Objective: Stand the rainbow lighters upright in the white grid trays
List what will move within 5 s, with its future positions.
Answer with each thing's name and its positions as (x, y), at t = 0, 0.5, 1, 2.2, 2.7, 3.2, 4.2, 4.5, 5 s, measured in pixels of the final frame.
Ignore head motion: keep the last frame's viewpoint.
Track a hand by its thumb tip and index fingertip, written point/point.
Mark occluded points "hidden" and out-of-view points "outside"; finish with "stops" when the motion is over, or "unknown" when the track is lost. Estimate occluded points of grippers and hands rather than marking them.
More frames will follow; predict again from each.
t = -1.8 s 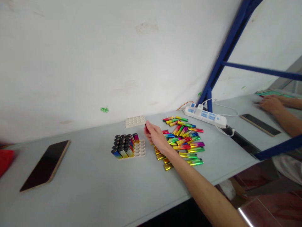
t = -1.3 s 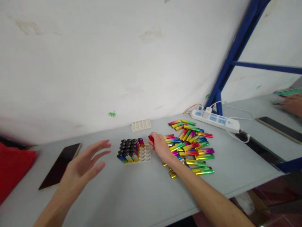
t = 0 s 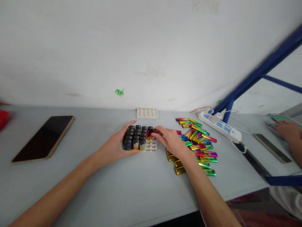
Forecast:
green and gold lighter: hidden hidden hidden (162, 132) (164, 129) (153, 136) (149, 135) stops
left hand: (139, 150)/(136, 121) (139, 150)/(136, 121) (139, 148)/(136, 123) (140, 148)/(135, 126) (140, 148)/(135, 127) (141, 148)/(135, 126) (138, 145)/(136, 127) stops
right hand: (150, 134)/(151, 134) (170, 124)/(172, 131) (185, 145)/(183, 143) (159, 123)/(163, 136) (166, 119)/(157, 130) (152, 133)/(153, 134) (194, 117)/(189, 117) (196, 123)/(194, 121) (180, 106)/(178, 103)

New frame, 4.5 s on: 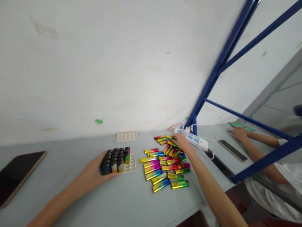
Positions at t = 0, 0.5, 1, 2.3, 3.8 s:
green and gold lighter: hidden (150, 132) (142, 146) (131, 162) (128, 161)
right hand: (173, 139)/(172, 137) (151, 128)/(151, 125) (135, 143)/(136, 152) (126, 164)/(133, 164) (188, 167)/(187, 165)

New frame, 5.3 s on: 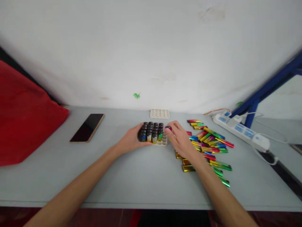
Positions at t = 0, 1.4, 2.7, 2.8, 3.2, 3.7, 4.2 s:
magenta and gold lighter: (169, 130) (159, 141) stops
red and gold lighter: hidden (184, 131) (178, 129) (178, 129) (171, 131) (166, 130) (166, 129)
right hand: (168, 129)/(168, 135) (186, 132)/(186, 132) (171, 126)/(175, 137) (170, 126)/(175, 136) (167, 128)/(168, 135) (164, 134)/(166, 134) (184, 138)/(185, 134)

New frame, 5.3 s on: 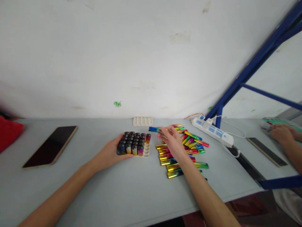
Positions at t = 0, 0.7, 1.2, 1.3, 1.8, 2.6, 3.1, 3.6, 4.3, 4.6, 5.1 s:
blue and gold lighter: (156, 130) (158, 131) (159, 136) (159, 137) (160, 139) (149, 143) stops
magenta and gold lighter: hidden hidden hidden hidden hidden hidden hidden (167, 132) (164, 134) (163, 139) (159, 137)
right hand: (161, 128)/(165, 131) (156, 133)/(155, 130) (151, 134)/(153, 140) (152, 134)/(154, 144) (152, 135)/(157, 144) (149, 145)/(150, 144) (167, 139)/(166, 138) (167, 134)/(166, 132) (159, 130)/(157, 134) (155, 135)/(162, 144) (155, 135)/(155, 141)

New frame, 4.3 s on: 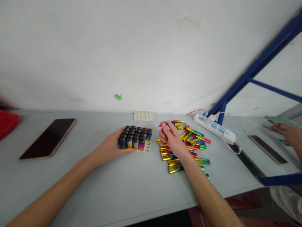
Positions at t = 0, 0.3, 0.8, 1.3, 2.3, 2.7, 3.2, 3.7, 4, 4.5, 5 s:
magenta and gold lighter: (167, 128) (165, 134) (162, 130) (154, 139) (149, 139) (149, 139) (149, 139) (149, 139) (149, 139) (149, 139) hidden
silver and gold lighter: hidden hidden hidden hidden (163, 136) (160, 127) (165, 128) (164, 132) (161, 131) (151, 142) (148, 143)
right hand: (161, 124)/(159, 128) (157, 129)/(164, 139) (157, 129)/(157, 135) (149, 140)/(156, 145) (164, 139)/(165, 139) (159, 128)/(159, 128) (164, 123)/(160, 132) (159, 130)/(165, 139) (156, 129)/(159, 137) (146, 142)/(155, 148) (152, 138)/(157, 145)

